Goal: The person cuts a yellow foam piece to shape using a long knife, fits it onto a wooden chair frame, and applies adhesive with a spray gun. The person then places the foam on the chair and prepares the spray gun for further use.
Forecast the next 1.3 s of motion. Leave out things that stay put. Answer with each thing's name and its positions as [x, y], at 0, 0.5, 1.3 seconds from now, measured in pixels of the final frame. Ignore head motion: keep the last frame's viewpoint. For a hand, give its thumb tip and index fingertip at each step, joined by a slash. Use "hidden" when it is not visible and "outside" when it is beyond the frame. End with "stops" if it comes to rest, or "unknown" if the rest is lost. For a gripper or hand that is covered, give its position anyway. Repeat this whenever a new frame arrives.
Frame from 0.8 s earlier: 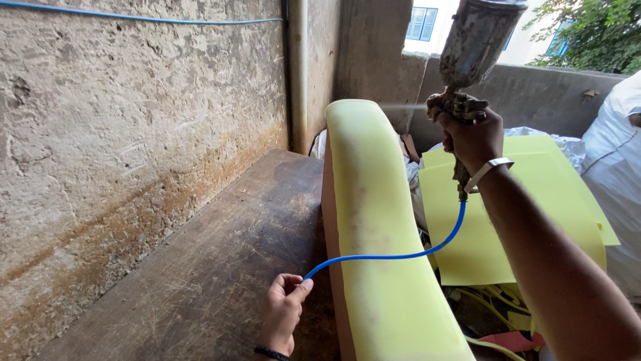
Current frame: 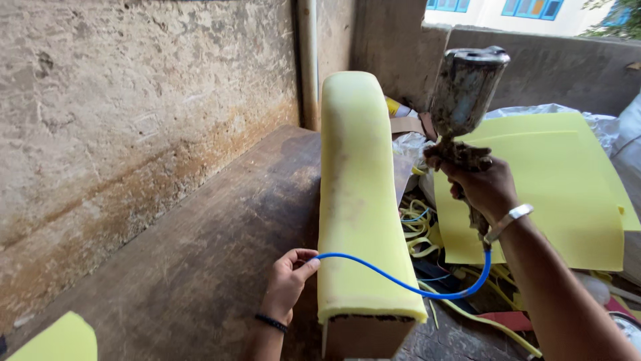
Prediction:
metal spray gun: [464, 135] [473, 237] [458, 224]
blue air hose: [413, 289] outside outside
left hand: [317, 260]/[318, 256] [349, 305]/[344, 295] [325, 301]/[322, 293]
right hand: [444, 164]/[445, 164] [466, 278]/[458, 259] [451, 271]/[444, 246]

